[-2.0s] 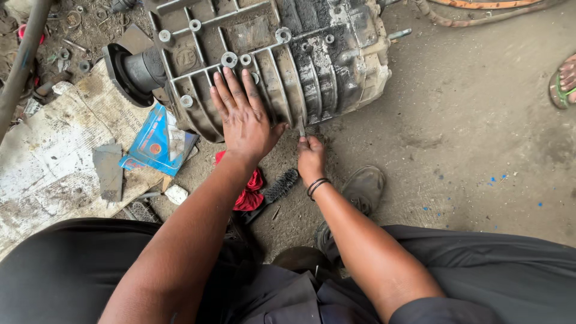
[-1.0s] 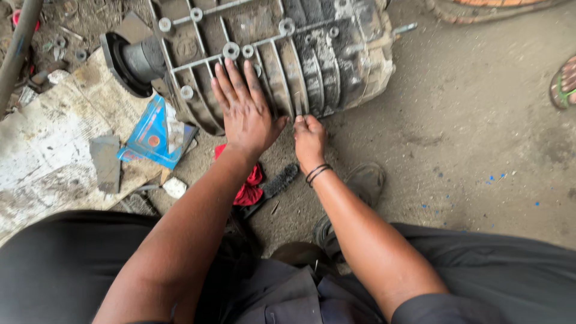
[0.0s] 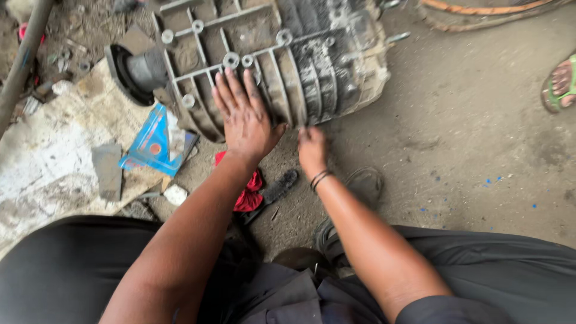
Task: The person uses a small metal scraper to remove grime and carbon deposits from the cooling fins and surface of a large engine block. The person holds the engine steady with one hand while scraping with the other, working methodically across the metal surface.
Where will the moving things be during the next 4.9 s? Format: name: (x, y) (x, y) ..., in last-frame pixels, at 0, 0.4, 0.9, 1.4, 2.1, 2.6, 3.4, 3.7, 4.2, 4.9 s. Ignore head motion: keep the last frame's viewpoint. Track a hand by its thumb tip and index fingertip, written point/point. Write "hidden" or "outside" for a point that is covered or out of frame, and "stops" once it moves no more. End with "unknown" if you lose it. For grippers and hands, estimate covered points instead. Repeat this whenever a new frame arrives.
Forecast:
small metal scraper: (301, 123) (301, 120) (295, 102) (302, 103) (295, 103) (317, 88) (340, 87) (332, 86) (325, 89) (335, 80)
right hand: (301, 127)/(300, 139) (302, 125)/(301, 136) (296, 111)/(300, 120) (303, 112)/(306, 120) (297, 111)/(300, 121) (316, 101)/(322, 98) (342, 94)/(344, 98) (341, 95)/(341, 97) (325, 97)/(325, 101) (338, 75)/(332, 83)

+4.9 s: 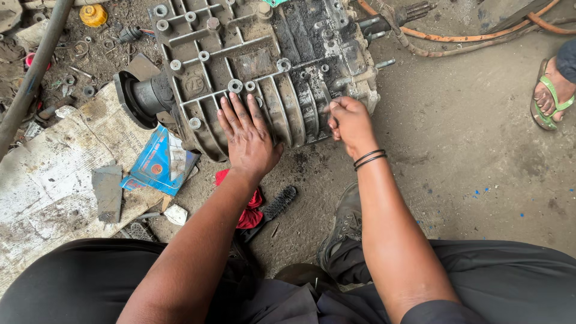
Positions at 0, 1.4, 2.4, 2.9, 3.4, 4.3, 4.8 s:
small metal scraper: (328, 108) (314, 94) (311, 98) (316, 94) (307, 93) (308, 100) (300, 102)
right hand: (331, 104)/(325, 111) (321, 103)/(320, 105) (313, 108)/(312, 113) (319, 102)/(320, 111) (311, 108)/(307, 113) (309, 108)/(308, 116) (298, 95)/(299, 103)

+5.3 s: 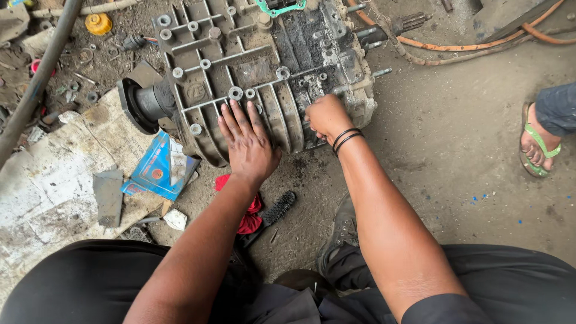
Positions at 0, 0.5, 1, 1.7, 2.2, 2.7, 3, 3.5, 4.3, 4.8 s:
small metal scraper: (306, 121) (298, 105) (304, 109) (299, 99) (298, 113) (297, 114) (298, 109) (301, 85) (298, 105) (326, 101)
left hand: (280, 148)/(245, 103) (279, 147)/(246, 102) (278, 149)/(246, 103) (278, 148)/(245, 103) (279, 141)/(251, 93) (278, 141)/(255, 87) stops
right hand: (307, 111)/(307, 118) (299, 100)/(300, 106) (308, 109)/(309, 115) (300, 89)/(301, 97) (297, 107)/(299, 114) (298, 113)/(296, 120) (301, 108)/(299, 120) (300, 92)/(298, 102) (299, 99)/(298, 108) (329, 102)/(312, 96)

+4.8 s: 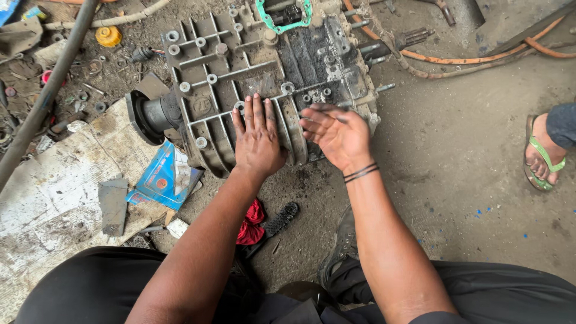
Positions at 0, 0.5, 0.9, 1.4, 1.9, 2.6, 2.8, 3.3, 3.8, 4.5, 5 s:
small metal scraper: (331, 113) (328, 125) (336, 123) (337, 122) (327, 122) (326, 119) (324, 122) (324, 121) (321, 112) (315, 118) (328, 127)
right hand: (335, 114)/(317, 109) (313, 117)/(314, 115) (322, 113)/(317, 114) (324, 116)/(320, 125) (316, 116)/(316, 127) (315, 112)/(314, 125) (313, 116)/(303, 125) (315, 112)/(303, 118) (309, 108)/(303, 117) (307, 111)/(300, 124) (314, 115)/(308, 127)

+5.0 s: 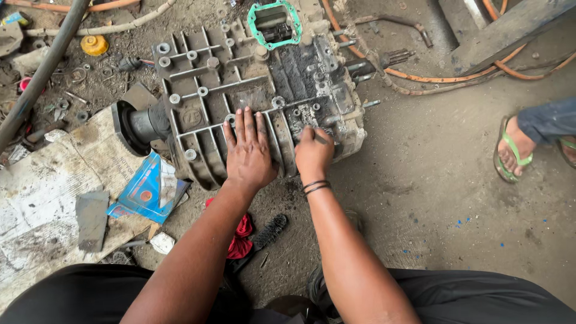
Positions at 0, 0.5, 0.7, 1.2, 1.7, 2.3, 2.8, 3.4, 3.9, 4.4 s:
small metal scraper: (320, 139) (321, 132) (306, 130) (306, 120) (308, 139) (336, 148) (348, 126) (351, 135) (359, 119) (355, 108)
right hand: (307, 126)/(300, 138) (307, 120)/(299, 131) (298, 121)/(296, 133) (297, 116)/(290, 125) (302, 126)/(299, 138) (329, 134)/(321, 137) (332, 111)/(322, 112) (339, 126)/(334, 134) (354, 114)/(345, 115) (339, 104)/(334, 108)

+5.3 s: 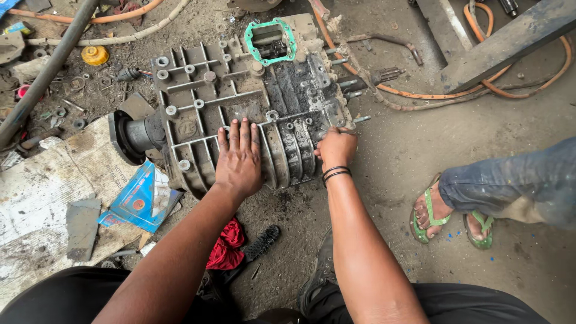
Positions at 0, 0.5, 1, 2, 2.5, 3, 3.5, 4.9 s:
small metal scraper: (346, 131) (340, 121) (349, 126) (339, 118) (352, 121) (348, 112) (347, 106) (344, 99)
right hand: (332, 127)/(326, 134) (331, 117)/(324, 126) (336, 119)/(337, 128) (329, 116)/(324, 126) (335, 115)/(339, 123) (337, 109)/(342, 114) (334, 105)/(340, 111) (328, 103)/(334, 104)

